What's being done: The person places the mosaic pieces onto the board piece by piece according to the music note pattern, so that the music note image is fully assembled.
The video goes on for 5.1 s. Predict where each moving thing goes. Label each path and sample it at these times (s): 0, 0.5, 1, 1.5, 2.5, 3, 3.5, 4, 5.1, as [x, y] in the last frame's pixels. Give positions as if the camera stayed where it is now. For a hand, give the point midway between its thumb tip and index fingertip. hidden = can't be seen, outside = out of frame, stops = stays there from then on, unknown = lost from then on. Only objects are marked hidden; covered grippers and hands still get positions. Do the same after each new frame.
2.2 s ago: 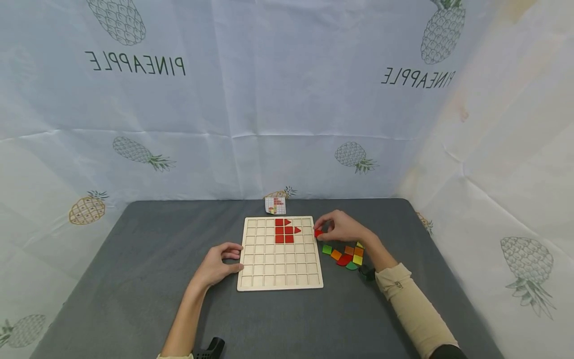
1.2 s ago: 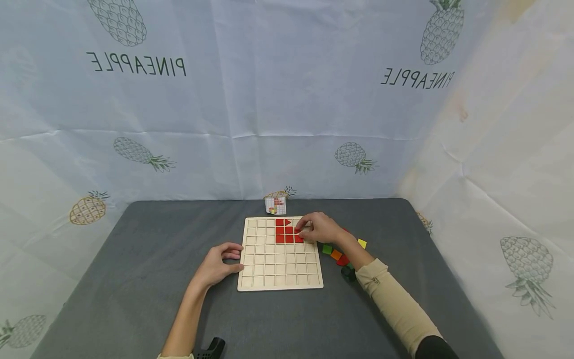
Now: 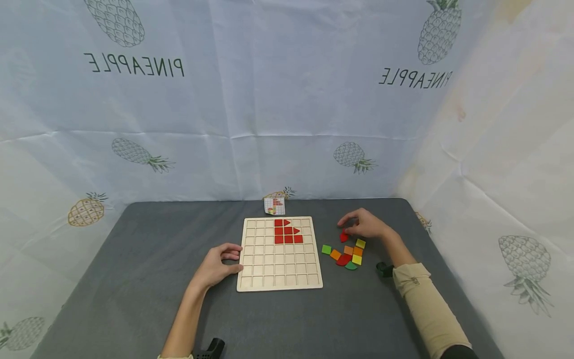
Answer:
red triangle tile: [348, 228] [347, 228] [348, 227] [334, 225] [306, 239] stops
right hand: [343, 231] [348, 232] [348, 232] [334, 231] [306, 241] [320, 232] [334, 236] [343, 246] [349, 250]

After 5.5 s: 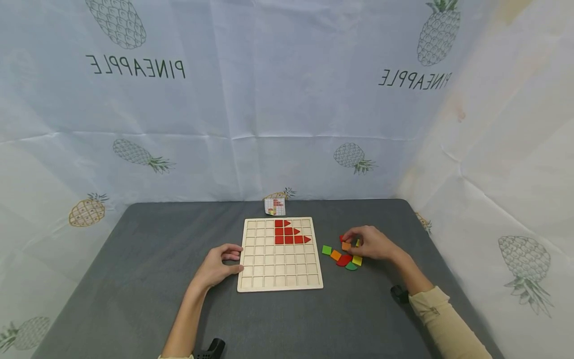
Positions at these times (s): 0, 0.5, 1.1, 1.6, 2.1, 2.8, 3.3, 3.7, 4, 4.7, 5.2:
pale orange square tile: [346, 246] [310, 245] [280, 250] stops
green square tile: [326, 250] [326, 250] [326, 250] [326, 250] [326, 250] [326, 250] [326, 251] [327, 251] [312, 246] [280, 259] [280, 259]
right hand: [346, 250] [309, 249] [279, 253] [282, 253] [310, 249] [325, 256] [327, 256] [326, 255] [311, 253] [279, 264] [279, 261]

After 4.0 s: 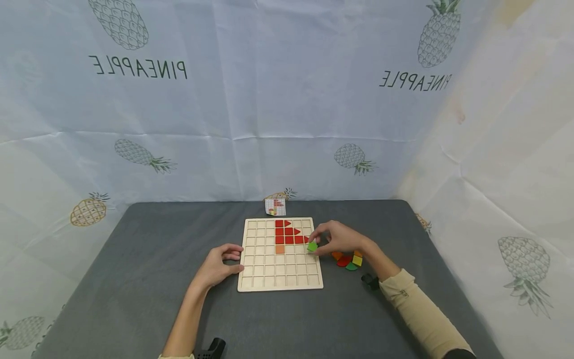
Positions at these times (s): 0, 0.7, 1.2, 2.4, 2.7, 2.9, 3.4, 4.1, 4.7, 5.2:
green square tile: [312, 246] [281, 259] stops
orange square tile: [337, 255] [337, 255] [337, 255] [337, 255] [337, 255] [337, 254] [335, 253] [335, 254] [312, 251] [281, 267]
right hand: [311, 253] [279, 264] [279, 261] [324, 246] [333, 254] [333, 257] [333, 255] [333, 259] [309, 258] [280, 272]

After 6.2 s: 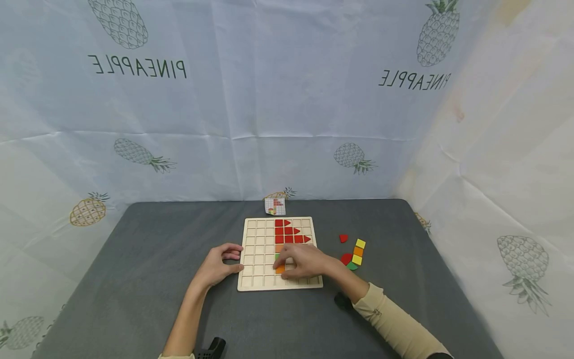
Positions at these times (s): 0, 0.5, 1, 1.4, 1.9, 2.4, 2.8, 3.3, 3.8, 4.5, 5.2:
red quarter-circle tile: [343, 238] [343, 238] [343, 238] [343, 238] [343, 237] [330, 241] [298, 259] [280, 278] stops
right hand: [277, 278] [292, 265] [324, 246] [341, 242] [342, 242] [328, 246] [295, 267] [275, 287] [276, 285] [280, 280] [321, 251]

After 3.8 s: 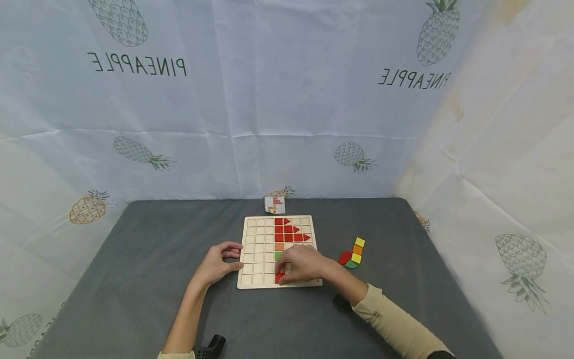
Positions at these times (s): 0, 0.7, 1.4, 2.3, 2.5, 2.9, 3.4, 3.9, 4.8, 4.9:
yellow square tile: [356, 257] [356, 257] [356, 257] [356, 257] [356, 258] [356, 259] [353, 254] [312, 254] [268, 277] [268, 278]
right hand: [276, 283] [280, 278] [321, 250] [358, 263] [358, 264] [358, 264] [353, 259] [311, 260] [268, 284] [268, 285]

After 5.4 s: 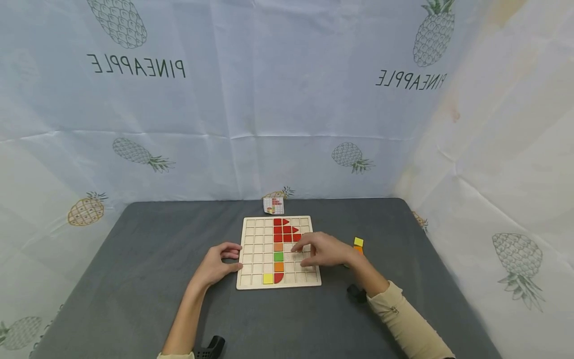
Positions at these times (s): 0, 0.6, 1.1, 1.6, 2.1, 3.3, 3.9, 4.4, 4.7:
yellow square tile: [359, 241] [359, 241] [359, 242] [357, 238] [322, 238] [268, 268] stops
right hand: [296, 263] [354, 242] [359, 245] [359, 242] [322, 244] [270, 272] [314, 250] [354, 254] [357, 255]

